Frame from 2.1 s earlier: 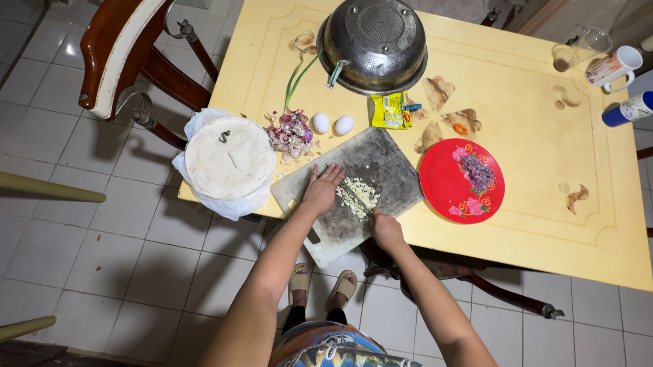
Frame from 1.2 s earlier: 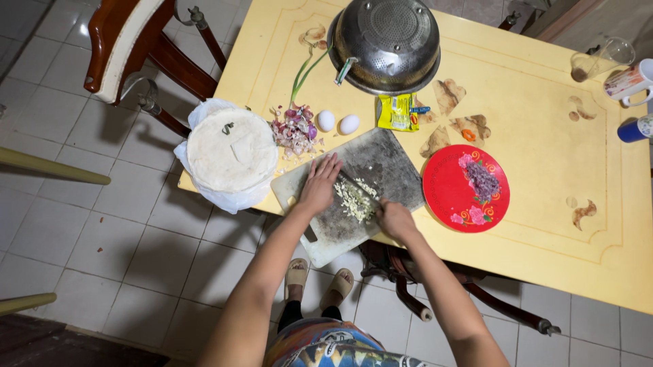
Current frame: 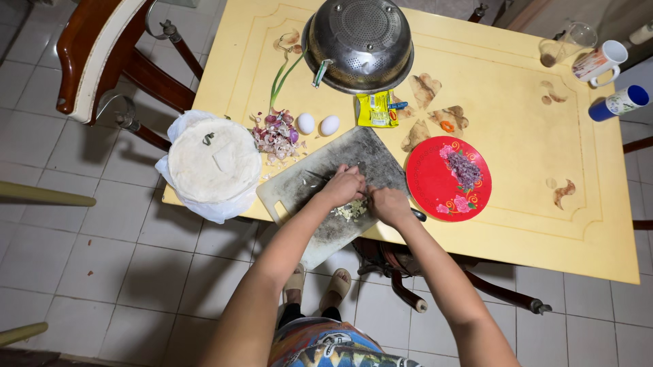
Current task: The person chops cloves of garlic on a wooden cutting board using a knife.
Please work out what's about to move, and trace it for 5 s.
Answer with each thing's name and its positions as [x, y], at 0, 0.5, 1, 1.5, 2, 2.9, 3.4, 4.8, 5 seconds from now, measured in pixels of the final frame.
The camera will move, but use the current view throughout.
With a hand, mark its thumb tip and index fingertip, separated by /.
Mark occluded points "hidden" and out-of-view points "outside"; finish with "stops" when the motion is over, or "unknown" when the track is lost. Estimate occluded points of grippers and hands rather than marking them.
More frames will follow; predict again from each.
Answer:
kitchen knife with black handle: [365, 193] [396, 202] [379, 197] [381, 197] [353, 210] [350, 209] [355, 207] [368, 196] [361, 199]
left hand: [361, 201]/[358, 193] [345, 191]/[345, 188] [342, 193]/[347, 186] [328, 197]/[332, 185] [310, 179]/[319, 164] [311, 198]/[328, 174] [313, 190]/[326, 174] [319, 185]/[325, 168] [322, 183]/[328, 168]
right hand: [370, 198]/[373, 196] [408, 213]/[414, 206] [383, 214]/[389, 211] [377, 215]/[383, 216] [361, 229]/[367, 229] [359, 228]/[364, 226] [367, 218]/[370, 210] [379, 198]/[382, 200] [371, 208]/[374, 206]

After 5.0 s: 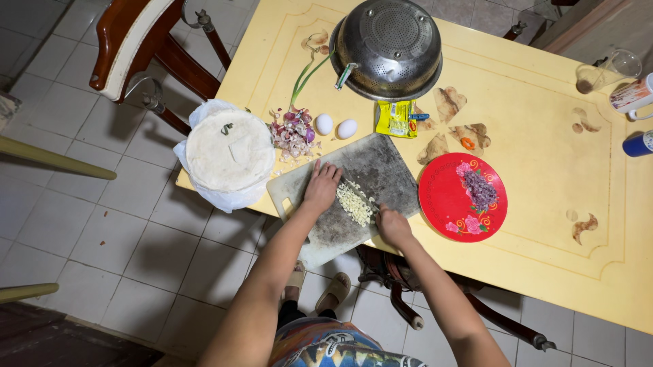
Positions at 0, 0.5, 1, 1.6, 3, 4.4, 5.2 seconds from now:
kitchen knife with black handle: [369, 202] [370, 196] [371, 201] [371, 202] [347, 209] [376, 203] [359, 210]
left hand: [331, 182]/[339, 167] [328, 180]/[337, 163] [328, 184]/[344, 164] [328, 183]/[343, 167] [316, 179]/[331, 153] [352, 191]/[362, 189] [330, 197]/[350, 177]
right hand: [378, 212]/[381, 211] [382, 207]/[387, 208] [378, 212]/[382, 213] [379, 214]/[385, 211] [352, 229]/[358, 231] [381, 225]/[388, 226] [372, 227]/[375, 223]

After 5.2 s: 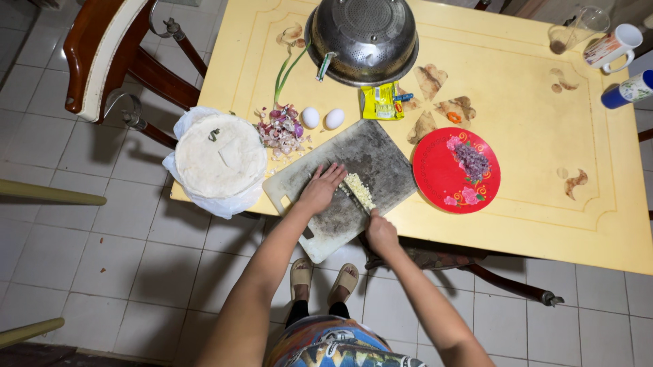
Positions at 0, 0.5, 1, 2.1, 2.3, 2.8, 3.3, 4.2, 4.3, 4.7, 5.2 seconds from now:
kitchen knife with black handle: [358, 203] [365, 198] [371, 191] [377, 180] [372, 185] [369, 189] [362, 198] [392, 184] [382, 190] [373, 194] [367, 203]
left hand: [327, 194]/[344, 171] [324, 189]/[342, 164] [324, 186]/[340, 162] [325, 181]/[339, 155] [327, 177]/[340, 155] [326, 183]/[340, 157] [326, 183]/[343, 160] [374, 217]/[383, 211] [367, 213]/[375, 210] [350, 190]/[357, 189] [335, 184]/[345, 175]
right hand: [372, 218]/[375, 213] [379, 204]/[382, 202] [381, 199]/[384, 198] [384, 186]/[389, 185] [379, 191]/[384, 188] [380, 202]/[382, 198] [371, 216]/[373, 211] [392, 205]/[398, 204] [390, 209]/[397, 205] [379, 212]/[385, 210] [384, 222]/[389, 218]

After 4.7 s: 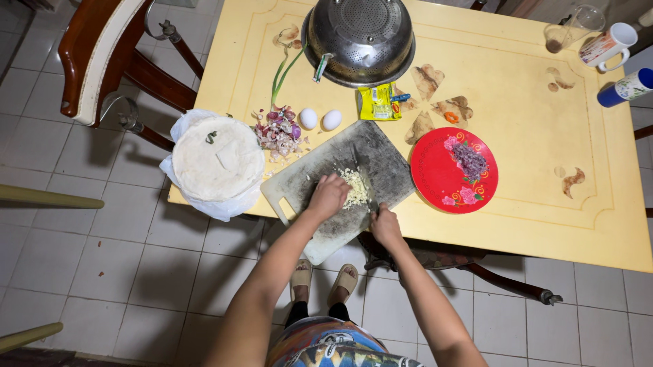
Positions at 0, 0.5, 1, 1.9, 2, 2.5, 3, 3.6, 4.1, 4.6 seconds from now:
kitchen knife with black handle: [368, 195] [363, 203] [366, 200] [366, 192] [364, 192] [370, 186] [372, 183] [371, 182] [363, 197] [359, 201]
left hand: [345, 191]/[352, 189] [330, 185]/[340, 176] [324, 192]/[340, 166] [320, 183]/[334, 158] [321, 183]/[335, 159] [321, 180]/[331, 157] [321, 177]/[335, 152] [324, 177]/[333, 154] [320, 179]/[335, 154] [321, 182]/[333, 159]
right hand: [375, 212]/[381, 211] [380, 223]/[384, 219] [377, 217]/[381, 212] [379, 205]/[381, 201] [377, 203]/[379, 198] [383, 193]/[384, 194] [385, 193]/[385, 185] [385, 192]/[385, 190] [371, 208]/[374, 205] [370, 217]/[372, 213]

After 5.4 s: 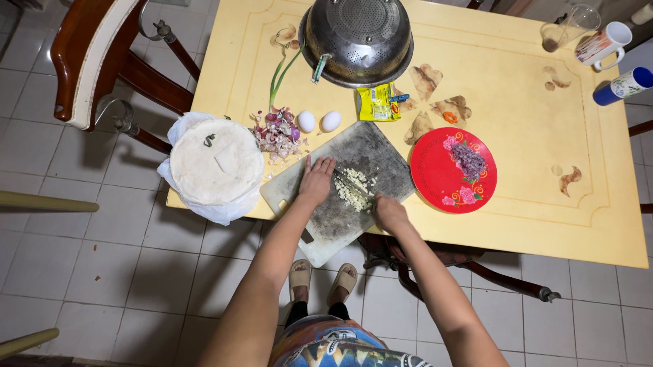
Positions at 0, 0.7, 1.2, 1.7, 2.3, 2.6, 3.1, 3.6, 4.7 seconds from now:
kitchen knife with black handle: [365, 194] [373, 184] [371, 180] [390, 170] [396, 180] [384, 188] [368, 195] [382, 195] [392, 180]
left hand: [324, 177]/[332, 158] [324, 176]/[330, 156] [325, 174]/[327, 155] [327, 174]/[334, 159] [350, 228]/[348, 216] [352, 207]/[353, 204] [364, 208]/[369, 196] [354, 194]/[354, 190] [337, 187]/[342, 180]
right hand: [374, 207]/[378, 202] [385, 194]/[384, 190] [383, 185]/[383, 181] [396, 183]/[400, 181] [399, 197]/[404, 196] [380, 204]/[387, 204] [373, 208]/[377, 203] [392, 201]/[389, 192] [400, 190]/[404, 188]

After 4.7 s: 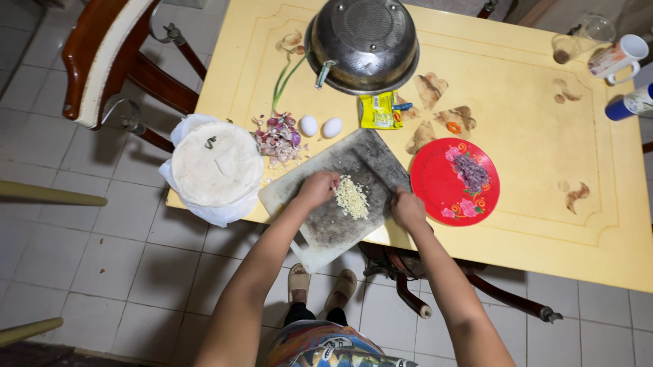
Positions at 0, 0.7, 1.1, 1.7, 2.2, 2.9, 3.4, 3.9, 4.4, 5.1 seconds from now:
kitchen knife with black handle: [387, 187] [359, 211] [369, 211] [370, 202] [365, 190] [330, 208] [330, 209] [339, 203] [346, 199] [349, 200]
left hand: [332, 192]/[336, 186] [311, 172]/[322, 166] [310, 176]/[320, 160] [325, 193]/[340, 177] [330, 185]/[338, 174] [317, 196]/[339, 178] [318, 193]/[339, 178] [323, 186]/[343, 173] [331, 180]/[355, 172] [340, 182]/[363, 181]
right hand: [394, 197]/[399, 195] [377, 225]/[379, 218] [386, 228]/[389, 223] [370, 220]/[376, 219] [363, 217]/[371, 210] [325, 237]/[339, 205] [331, 238]/[338, 206] [341, 231]/[347, 198] [342, 226]/[351, 195] [336, 227]/[356, 199]

